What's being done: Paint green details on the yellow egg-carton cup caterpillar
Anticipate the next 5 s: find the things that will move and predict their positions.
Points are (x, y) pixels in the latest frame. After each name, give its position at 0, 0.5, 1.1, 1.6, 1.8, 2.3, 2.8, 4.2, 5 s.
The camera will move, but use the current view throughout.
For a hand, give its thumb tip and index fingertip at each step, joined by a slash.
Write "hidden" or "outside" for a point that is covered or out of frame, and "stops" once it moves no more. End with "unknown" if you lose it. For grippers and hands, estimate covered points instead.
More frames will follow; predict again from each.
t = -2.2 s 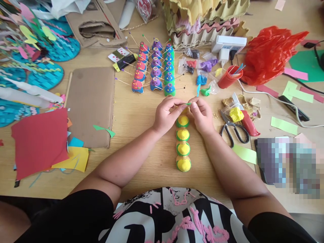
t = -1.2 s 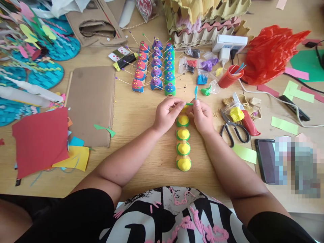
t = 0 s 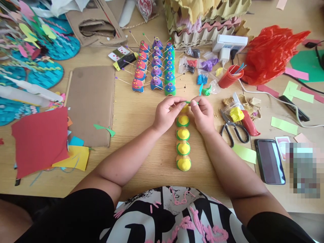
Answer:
left hand: (185, 103)/(186, 101) (189, 105)/(189, 101) (187, 102)/(183, 108) (186, 102)/(186, 100) (187, 104)/(185, 100) (185, 102)/(185, 101) (186, 103)/(187, 100) (187, 104)/(185, 97) (187, 104)/(187, 99)
right hand: (192, 100)/(191, 106) (189, 101)/(190, 110) (189, 101)/(189, 113) (188, 101)/(188, 105) (189, 101)/(190, 109) (185, 105)/(186, 104) (190, 101)/(191, 106) stops

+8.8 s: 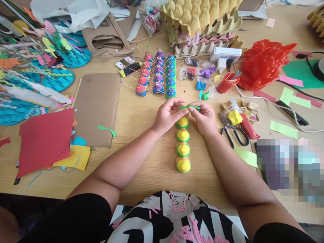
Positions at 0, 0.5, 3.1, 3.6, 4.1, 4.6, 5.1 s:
blue plastic sculpting tool: (200, 95) (198, 96) hidden (223, 90) (204, 96) (203, 95) (201, 95)
left hand: (189, 110)/(185, 103) (185, 107)/(187, 106) (185, 105)/(187, 104) stops

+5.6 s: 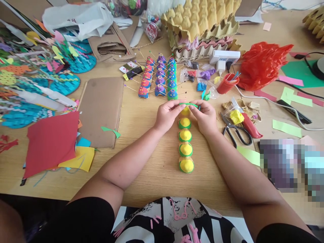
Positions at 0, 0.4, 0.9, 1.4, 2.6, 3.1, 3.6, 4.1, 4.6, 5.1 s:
left hand: (185, 105)/(186, 101) (184, 103)/(184, 102) (183, 101)/(181, 107) (182, 100)/(181, 104) (186, 105)/(183, 99) (187, 105)/(185, 104) (188, 107)/(186, 102) (186, 105)/(184, 103) (188, 108)/(186, 103) (187, 106)/(186, 108)
right hand: (190, 106)/(190, 103) (189, 106)/(190, 105) (189, 106)/(189, 111) (189, 105)/(188, 111) (189, 105)/(189, 108) (189, 106)/(188, 108) (191, 104)/(190, 113) (189, 106)/(190, 108) (192, 103)/(193, 110) (195, 102)/(192, 114)

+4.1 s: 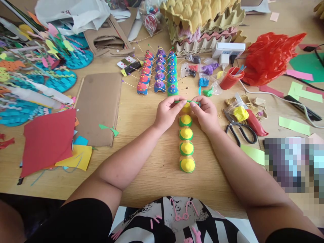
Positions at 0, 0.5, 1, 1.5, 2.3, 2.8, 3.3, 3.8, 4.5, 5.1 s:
blue plastic sculpting tool: (199, 91) (202, 91) (201, 93) (203, 92) (205, 91) (204, 93) (207, 91) (206, 92) (210, 91) (213, 90)
left hand: (187, 101)/(185, 99) (189, 104)/(187, 99) (189, 102)/(188, 104) (190, 104)/(186, 96) (185, 100)/(184, 99) (184, 98)/(182, 102) (185, 100)/(184, 99) (177, 94)/(179, 104) (182, 97)/(180, 95) (180, 96)/(179, 93)
right hand: (191, 102)/(191, 105) (194, 99)/(194, 107) (197, 97)/(193, 110) (198, 96)/(195, 107) (198, 96)/(196, 107) (200, 95)/(196, 110) (197, 96)/(197, 102) (200, 95)/(197, 108) (202, 95)/(199, 104) (196, 97)/(199, 100)

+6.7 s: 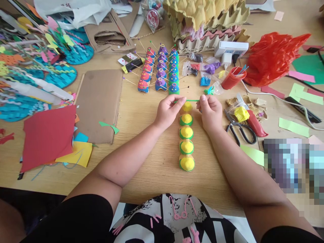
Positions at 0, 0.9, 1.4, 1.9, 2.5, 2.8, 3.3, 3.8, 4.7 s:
green clay strip: (192, 101) (189, 96) (189, 95) (188, 110) stops
blue plastic sculpting tool: (210, 90) (210, 90) (208, 90) (206, 92) (203, 94) stops
left hand: (186, 97)/(185, 101) (182, 95)/(180, 92) (179, 93)/(180, 91) (182, 101)/(183, 106) (181, 103)/(180, 109) (180, 104)/(181, 108) (178, 108)/(179, 104) stops
right hand: (202, 94)/(198, 106) (198, 96)/(201, 97) (198, 96)/(200, 96) (195, 104)/(196, 105) (194, 109)/(195, 108) stops

